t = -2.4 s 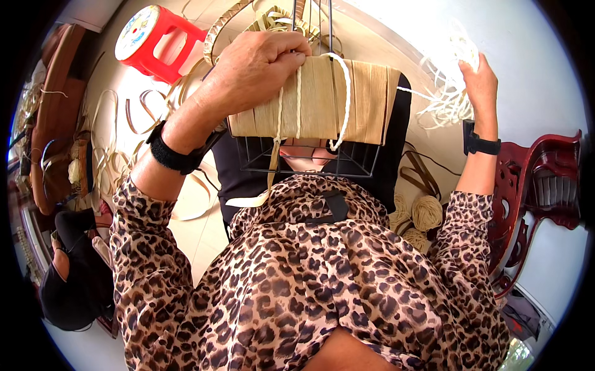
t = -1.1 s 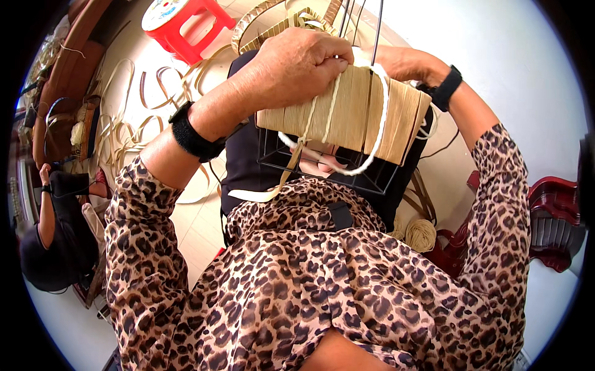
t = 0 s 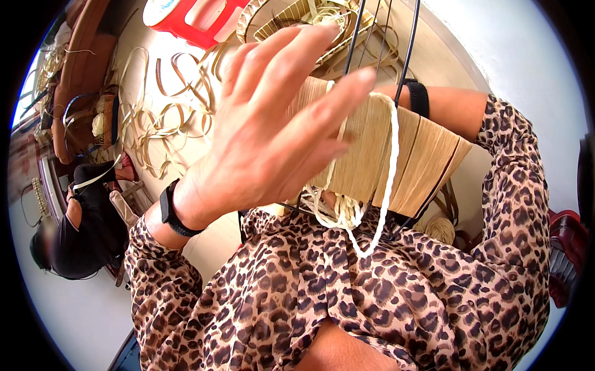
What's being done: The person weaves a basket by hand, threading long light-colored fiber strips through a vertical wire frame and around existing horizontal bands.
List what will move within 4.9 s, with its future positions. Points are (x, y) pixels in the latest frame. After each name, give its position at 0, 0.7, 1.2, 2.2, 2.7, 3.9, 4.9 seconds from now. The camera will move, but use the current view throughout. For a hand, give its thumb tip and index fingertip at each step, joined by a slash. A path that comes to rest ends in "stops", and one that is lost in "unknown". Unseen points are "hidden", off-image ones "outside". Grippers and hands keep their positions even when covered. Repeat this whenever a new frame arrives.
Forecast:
wire-frame basket wrapped in tan strips: (377, 153) (364, 135) (363, 128) (317, 39) (373, 60) (371, 55) (374, 60)
bundle of white twisted cord: (338, 210) (424, 175) (363, 215) (457, 49) (574, 153) outside outside
left hand: (343, 126)/(368, 79) (368, 211)/(399, 191) (346, 222)/(352, 210) unknown
right hand: (350, 131)/(339, 131) (368, 133)/(354, 129) (367, 116)/(350, 112) (514, 36)/outside unknown

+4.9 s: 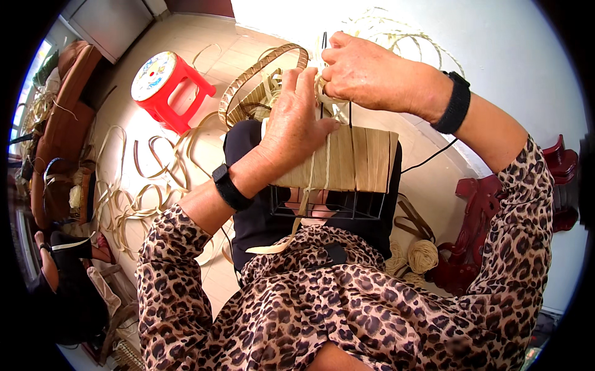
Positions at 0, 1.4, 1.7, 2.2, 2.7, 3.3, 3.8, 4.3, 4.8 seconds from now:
wire-frame basket wrapped in tan strips: (335, 160) (333, 168) (333, 167) (338, 169) (330, 167) (328, 167) (323, 178) (326, 183) (330, 184)
bundle of white twisted cord: (367, 46) (342, 84) (345, 73) (345, 100) (362, 87) (352, 81) (337, 84) (337, 92) (316, 102)
left hand: (334, 116)/(323, 65) (338, 124)/(330, 90) (336, 123)/(333, 87) (341, 125)/(346, 91) (338, 125)/(335, 91) (326, 123)/(330, 93) (322, 137)/(322, 102) (324, 138)/(326, 102) (319, 134)/(317, 92)
right hand: (351, 82)/(355, 85) (354, 78)/(347, 80) (348, 77)/(343, 70) (348, 93)/(348, 79) (357, 80)/(347, 58) (381, 116)/(374, 105) (361, 105)/(361, 85) (340, 118)/(329, 94) (324, 149)/(322, 147)

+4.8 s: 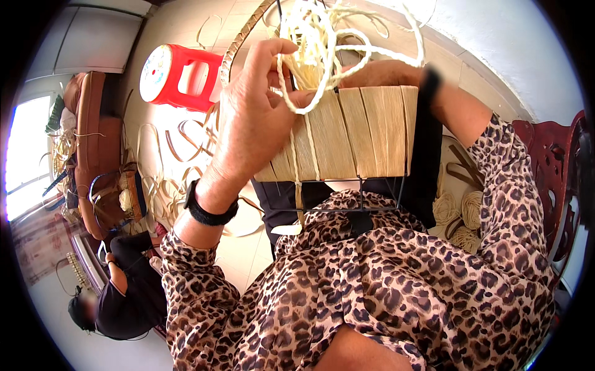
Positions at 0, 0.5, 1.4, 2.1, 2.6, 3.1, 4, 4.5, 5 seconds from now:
wire-frame basket wrapped in tan strips: (338, 134) (338, 136) (329, 130) (326, 128) (325, 117) (328, 97) (326, 109) (318, 98) (344, 98)
bundle of white twisted cord: (314, 48) (305, 55) (305, 53) (302, 52) (312, 44) (344, 145) (349, 161) (381, 274) (488, 218)
left hand: (316, 84)/(298, 41) (306, 95)/(289, 101) (341, 186)/(349, 183) (329, 190)/(341, 185) (329, 176)/(348, 163) (330, 139)/(353, 119) (359, 190)/(366, 179) (383, 289)/(403, 270) (331, 61)/(334, 44)
right hand: (336, 95)/(337, 92) (346, 109)/(334, 109) (347, 119)/(335, 119) (356, 106)/(343, 102) (396, 137)/(408, 135) (364, 146)/(380, 146) (351, 107)/(362, 100) (364, 208)/(338, 190) (474, 229)/(466, 226)

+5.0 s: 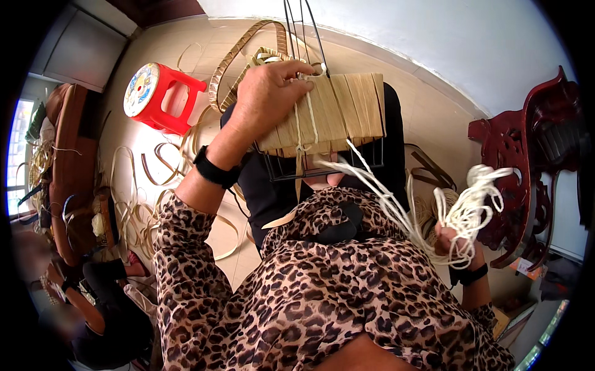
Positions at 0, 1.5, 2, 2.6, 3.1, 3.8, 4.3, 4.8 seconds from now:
wire-frame basket wrapped in tan strips: (324, 115) (324, 127) (323, 131) (319, 129) (323, 133) (317, 128) stops
bundle of white twisted cord: (467, 213) (345, 179) (344, 188) (348, 188) (348, 192) (343, 149) (328, 92) (317, 97)
left hand: (312, 80)/(314, 66) (315, 77)/(317, 76) (305, 92)/(318, 81) (304, 87)/(318, 81) (314, 82)/(310, 81) (318, 84)/(318, 80) (322, 89)/(320, 89) (320, 88)/(313, 91)
right hand: (455, 226)/(447, 226) (359, 190)/(367, 191) (363, 203)/(369, 201) (363, 204)/(376, 199) (367, 205)/(379, 206) (367, 133)/(382, 127) (327, 82)/(335, 75) (314, 77)/(322, 74)

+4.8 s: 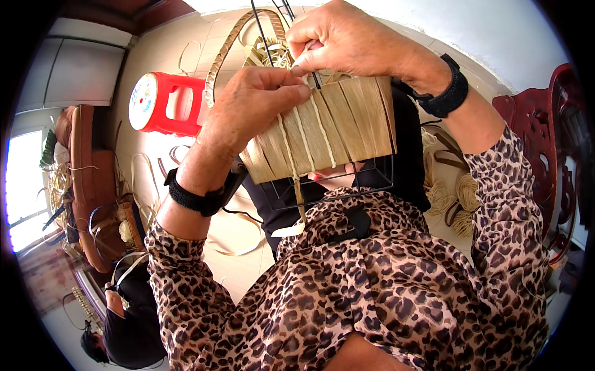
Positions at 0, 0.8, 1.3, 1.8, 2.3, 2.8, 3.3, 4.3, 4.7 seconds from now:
wire-frame basket wrapped in tan strips: (321, 128) (316, 127) (317, 127) (323, 127) (320, 138) (325, 122) (323, 128) (326, 130) (323, 116)
bundle of white twisted cord: (311, 97) (306, 96) (313, 79) (315, 83) (301, 128) (347, 230) (335, 181) (320, 88) (319, 80)
left hand: (313, 85)/(310, 87) (305, 80)/(304, 84) (310, 85)/(312, 82) (316, 85)/(316, 84) (317, 93)/(311, 83) (314, 88)/(316, 75) (315, 89)/(321, 75) (320, 84)/(315, 88) (313, 66)/(309, 69)
right hand: (304, 75)/(313, 70) (297, 76)/(312, 71) (308, 69)/(324, 67) (307, 71)/(322, 65) (288, 105)/(318, 94) (364, 266)/(367, 254) (346, 200)/(355, 183) (306, 69)/(318, 61) (316, 45)/(324, 40)

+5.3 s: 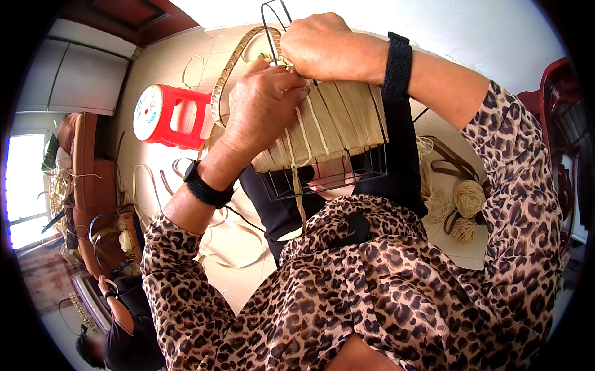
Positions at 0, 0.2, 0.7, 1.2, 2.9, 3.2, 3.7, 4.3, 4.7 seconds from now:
wire-frame basket wrapped in tan strips: (321, 124) (318, 128) (317, 131) (325, 128) (279, 138) (277, 147) (250, 140) (266, 139) (271, 128)
bundle of white twisted cord: (307, 97) (303, 74) (310, 50) (286, 56) (393, 140) (406, 142) (399, 144) (392, 146) (395, 142)
left hand: (304, 84)/(304, 74) (309, 89)/(307, 83) (315, 92)/(316, 91) (319, 90)/(321, 87) (237, 108)/(240, 115) (217, 125)/(224, 129) (229, 109)/(221, 116) (208, 111)/(216, 121) (213, 92)/(210, 111)
right hand: (305, 58)/(307, 50) (299, 73)/(298, 62) (324, 47)/(314, 44) (275, 53)/(271, 53) (417, 137)/(417, 136) (379, 109)/(376, 103) (378, 50)/(373, 44) (418, 125)/(420, 122) (394, 132)/(405, 130)

